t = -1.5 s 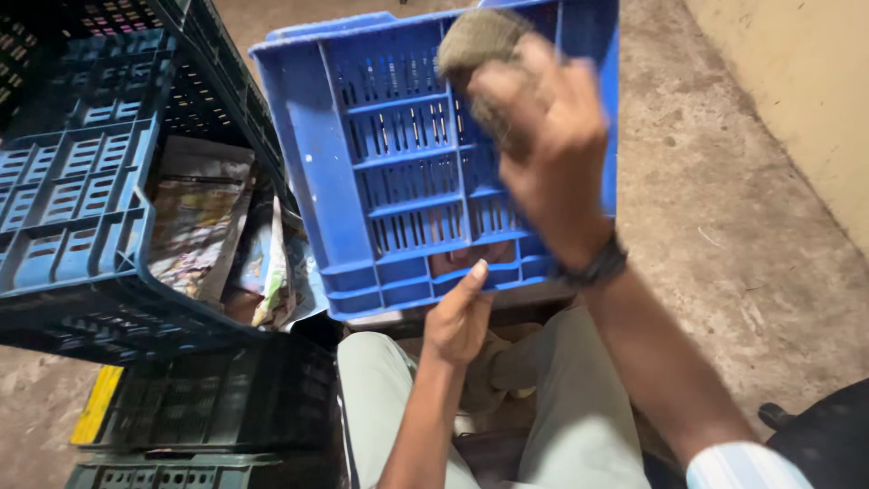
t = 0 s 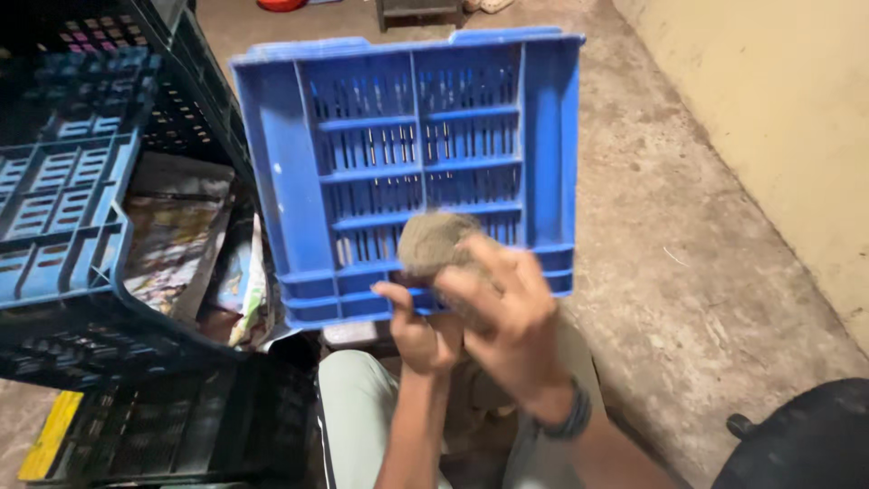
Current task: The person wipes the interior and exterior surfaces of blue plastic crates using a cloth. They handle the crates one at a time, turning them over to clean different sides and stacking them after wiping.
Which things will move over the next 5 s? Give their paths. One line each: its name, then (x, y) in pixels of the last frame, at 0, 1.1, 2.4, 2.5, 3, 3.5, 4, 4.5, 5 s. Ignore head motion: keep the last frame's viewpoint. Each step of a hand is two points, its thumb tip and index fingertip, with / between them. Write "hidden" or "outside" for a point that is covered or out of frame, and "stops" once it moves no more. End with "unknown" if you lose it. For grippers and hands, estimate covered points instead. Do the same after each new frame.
royal blue plastic crate: (414, 177) (429, 171) (450, 157) (451, 156) (447, 183) (463, 169) (450, 180) (435, 157) (442, 159)
olive-brown wiping cloth: (441, 251) (464, 129) (383, 245) (389, 256) (374, 48) (390, 197) (378, 120) (356, 255) (555, 226)
left hand: (379, 288)/(421, 249) (433, 270)/(433, 231) (473, 294)/(487, 267) (467, 293)/(484, 271) (484, 294)/(465, 236) (464, 295)/(485, 263) (480, 310)/(461, 242) (453, 298)/(456, 257) (473, 290)/(478, 260)
right hand: (461, 295)/(448, 271) (488, 185)/(466, 141) (401, 294)/(375, 270) (400, 301)/(386, 278) (394, 61)/(371, 26) (411, 241)/(387, 227) (393, 118)/(375, 99) (367, 315)/(341, 289) (561, 265)/(555, 232)

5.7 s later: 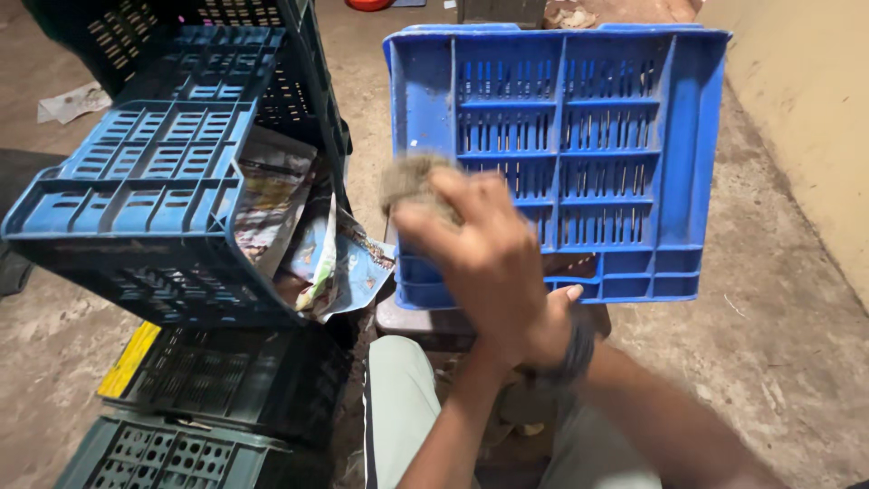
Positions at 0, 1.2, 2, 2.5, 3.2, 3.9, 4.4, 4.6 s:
royal blue plastic crate: (557, 163) (559, 167) (548, 158) (554, 174) (543, 166) (530, 221) (521, 240) (502, 239)
olive-brown wiping cloth: (421, 190) (395, 72) (677, 269) (477, 258) (636, 140) (733, 134) (693, 276) (663, 287)
left hand: (557, 314)/(554, 285) (567, 298)/(558, 251) (574, 300)/(574, 280) (535, 287)/(524, 262) (575, 305)/(584, 293) (556, 353)/(553, 340) (528, 388)/(513, 362) (508, 393)/(507, 383)
right hand: (416, 224)/(407, 216) (405, 77)/(391, 58) (668, 292)/(700, 281) (498, 298)/(496, 265) (640, 174)/(640, 133) (751, 174)/(767, 130) (685, 285)/(715, 275) (653, 300)/(683, 294)

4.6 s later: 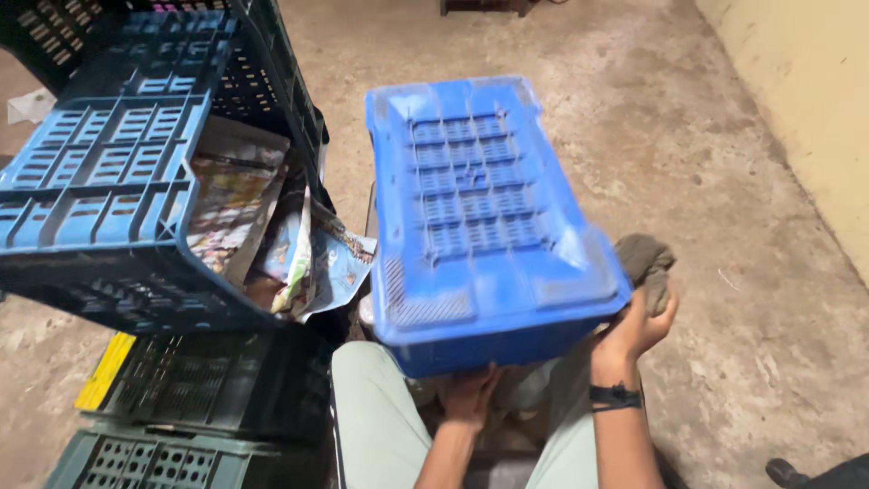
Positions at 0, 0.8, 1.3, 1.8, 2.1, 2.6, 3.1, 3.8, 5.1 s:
royal blue plastic crate: (482, 224) (475, 231) (498, 139) (522, 199) (537, 222) (539, 201) (535, 180) (515, 191) (523, 177)
olive-brown wiping cloth: (645, 269) (584, 211) (634, 179) hidden hidden hidden (817, 286) (343, 175) (429, 308)
left hand: (495, 378)/(494, 367) (381, 177)/(384, 181) (409, 153)/(365, 89) (324, 204)/(351, 177) (331, 159)/(353, 89) (489, 71)/(429, 52) (448, 17)/(411, 36) (430, 38)/(384, 58) (445, 43)/(405, 55)
right hand: (635, 283)/(665, 275) (573, 205)/(576, 194) (655, 163)/(646, 153) (574, 249)/(556, 251) (580, 249)/(565, 249) (608, 238)/(603, 239) (796, 298)/(867, 302) (349, 214)/(333, 182) (455, 319)/(440, 306)

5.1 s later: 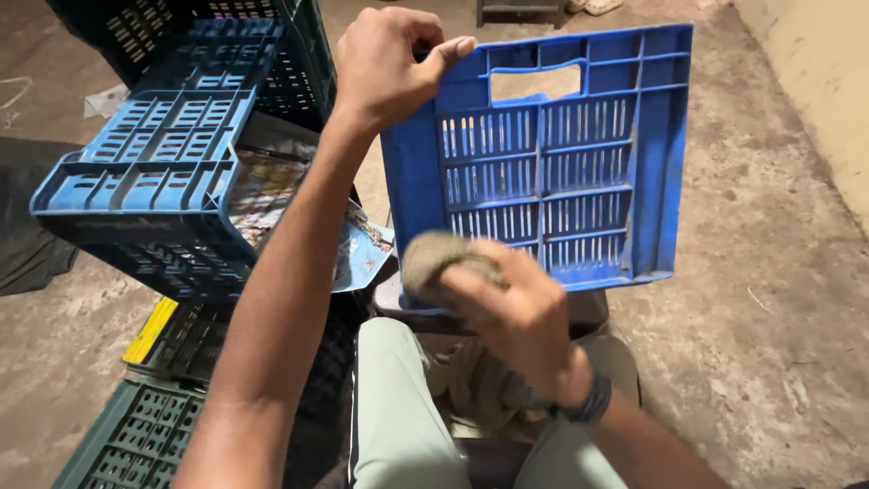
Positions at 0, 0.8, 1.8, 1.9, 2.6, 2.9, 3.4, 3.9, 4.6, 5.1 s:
royal blue plastic crate: (536, 166) (529, 178) (522, 182) (524, 187) (520, 180) (515, 179) (512, 192) (513, 182) (504, 194) (500, 194)
olive-brown wiping cloth: (443, 269) (476, 282) (461, 145) (447, 166) (529, 237) (564, 141) (541, 289) (576, 197) (556, 298) (660, 161)
left hand: (472, 45)/(437, 56) (463, 48)/(431, 59) (456, 55)/(427, 66) (455, 60)/(424, 69) (457, 53)/(426, 66) (452, 57)/(423, 71) (451, 68)/(421, 77) (450, 63)/(422, 71) (438, 77)/(413, 89) (434, 80)/(408, 92)
right hand: (465, 282)/(451, 266) (488, 312)/(483, 283) (475, 167)/(476, 115) (458, 203)/(456, 156) (541, 265)/(541, 242) (573, 174)/(586, 128) (551, 316)/(552, 291) (590, 201)/(594, 161) (561, 325)/(566, 298) (661, 192)/(691, 162)

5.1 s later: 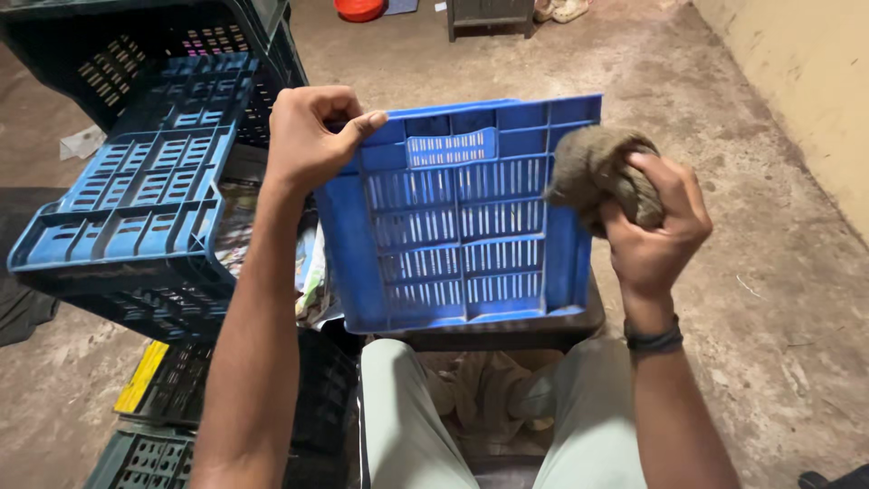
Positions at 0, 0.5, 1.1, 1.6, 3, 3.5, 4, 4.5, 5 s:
royal blue plastic crate: (459, 217) (462, 217) (465, 204) (467, 197) (475, 208) (479, 208) (486, 202) (487, 202) (497, 195)
olive-brown wiping cloth: (604, 174) (572, 289) (582, 231) (472, 282) (405, 229) (546, 149) (442, 160) (519, 143) (407, 320)
left hand: (383, 116)/(360, 128) (384, 111)/(362, 125) (388, 102)/(366, 112) (393, 96)/(366, 108) (400, 110)/(374, 120) (410, 111)/(381, 124) (415, 110)/(385, 124) (419, 104)/(389, 123) (424, 100)/(395, 117)
right hand: (610, 203)/(630, 174) (579, 314)/(596, 278) (587, 257)/(605, 221) (457, 321)/(468, 289) (424, 259)/(412, 228) (528, 183)/(543, 153) (446, 197)/(448, 168) (499, 183)/(513, 159) (421, 349)/(417, 346)

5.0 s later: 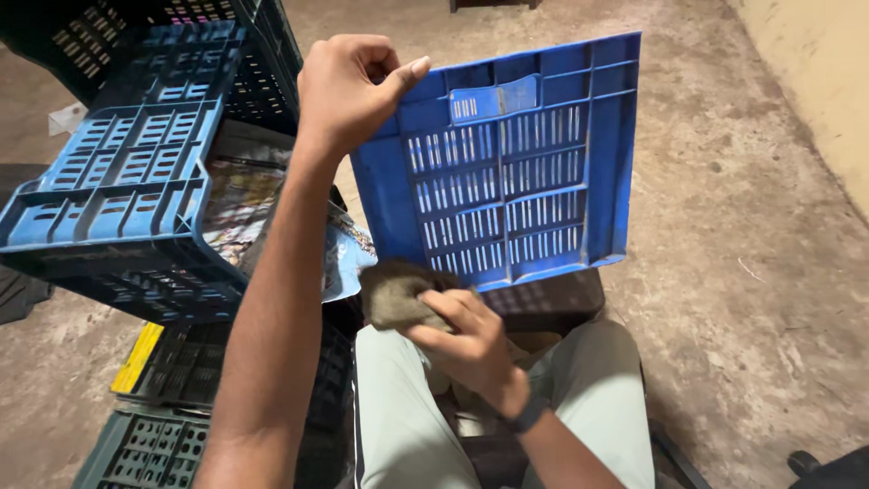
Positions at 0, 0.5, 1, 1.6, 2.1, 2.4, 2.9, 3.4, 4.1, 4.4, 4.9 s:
royal blue plastic crate: (500, 170) (512, 168) (672, 170) outside (697, 261) (682, 290) stops
olive-brown wiping cloth: (405, 299) (598, 269) (644, 352) (669, 385) (686, 361) (673, 341) (646, 337) (570, 339) (587, 344) (572, 338) (593, 357)
light blue crate lined with newspaper: (143, 190) (143, 190) (143, 190) (143, 190) (143, 190) (143, 190) (143, 190) (146, 177) (102, 189) (72, 214) (97, 244)
left hand: (424, 66)/(393, 85) (436, 58)/(409, 73) (638, 38)/(587, 59) (845, 121)/(798, 134) (698, 301)/(699, 298) (661, 251)/(661, 245) (392, 206)/(389, 190) (165, 187)/(175, 172) (63, 248)/(60, 213) (38, 312)/(4, 261) (73, 325)/(48, 266)
right hand: (420, 328)/(415, 325) (604, 306)/(620, 283) (635, 366)/(658, 350) (653, 383)/(678, 366) (668, 377)/(692, 363) (672, 354)/(695, 346) (646, 343)/(668, 328) (575, 346)/(591, 326) (591, 350)/(605, 330) (577, 343)/(591, 323) (597, 359)/(613, 339)

